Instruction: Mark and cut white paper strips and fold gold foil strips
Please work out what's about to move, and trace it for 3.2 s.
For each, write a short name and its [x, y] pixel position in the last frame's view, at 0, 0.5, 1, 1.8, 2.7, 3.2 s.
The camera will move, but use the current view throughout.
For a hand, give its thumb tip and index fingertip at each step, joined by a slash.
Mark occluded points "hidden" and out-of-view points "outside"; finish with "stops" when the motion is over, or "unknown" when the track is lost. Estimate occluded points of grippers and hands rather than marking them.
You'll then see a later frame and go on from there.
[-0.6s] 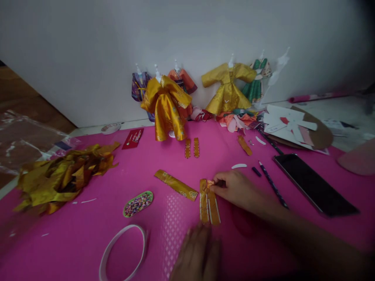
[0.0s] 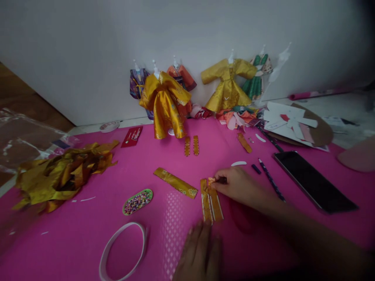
gold strip with white edging: [206, 201] [206, 201] [206, 201] [206, 201] [205, 191] [207, 166]
gold strip with white edging: [216, 201] [217, 201] [217, 202] [217, 202] [221, 191] [226, 187]
left hand: [219, 261]/[215, 237] [229, 277]/[217, 237] [230, 275]/[219, 236] [229, 274]/[219, 237] [232, 253]/[219, 218] [205, 193]/[211, 185]
right hand: [214, 183]/[217, 188] [214, 183]/[213, 188] [214, 184]/[213, 189] [213, 184]/[213, 189] [221, 177]/[221, 181] [226, 173]/[227, 177]

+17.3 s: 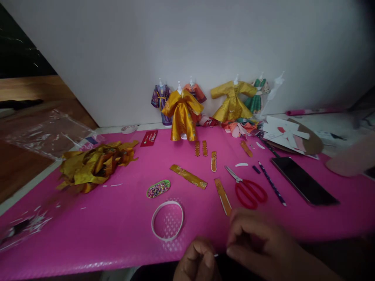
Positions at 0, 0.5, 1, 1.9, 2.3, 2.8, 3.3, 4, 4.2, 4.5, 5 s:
gold strip with white edging: [223, 197] [223, 197] [223, 197] [222, 191] stops
right hand: [231, 243]/[234, 253] [233, 249]/[235, 259] [241, 191]/[244, 198] [225, 186]/[228, 193] stops

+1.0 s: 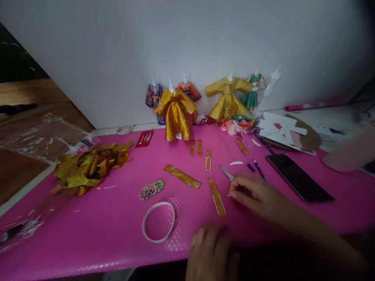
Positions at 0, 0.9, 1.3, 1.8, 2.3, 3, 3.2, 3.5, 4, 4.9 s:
gold strip with white edging: [217, 197] [214, 191] stops
left hand: [228, 253]/[237, 243] [228, 235]/[227, 215] [223, 231]/[224, 210] [234, 229]/[225, 209] [232, 229]/[224, 209] [226, 228]/[224, 210] [226, 228]/[223, 209] [226, 231]/[224, 210] [223, 230]/[224, 210] [221, 230]/[223, 210]
right hand: [232, 191]/[235, 199] [218, 186]/[220, 193] [218, 187]/[220, 193] [217, 189]/[219, 194] [217, 189]/[219, 193] [216, 189]/[218, 194] [217, 189]/[218, 194] [217, 189]/[217, 193] [217, 188]/[218, 193] [218, 187]/[219, 187]

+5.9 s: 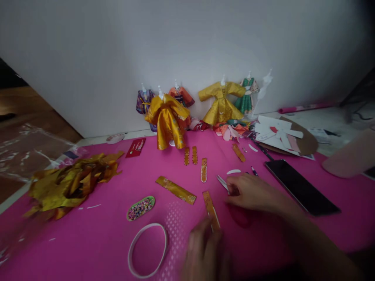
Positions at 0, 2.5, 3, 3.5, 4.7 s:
red-handled scissors: [236, 199] hidden [230, 184] [225, 194] [215, 206]
white tape ring: [148, 250] [187, 210] [183, 210] [179, 211] [177, 208]
left hand: [216, 248]/[220, 232] [179, 215]/[177, 221] [179, 214]/[176, 212] [180, 207]/[173, 199] [181, 202]/[180, 190]

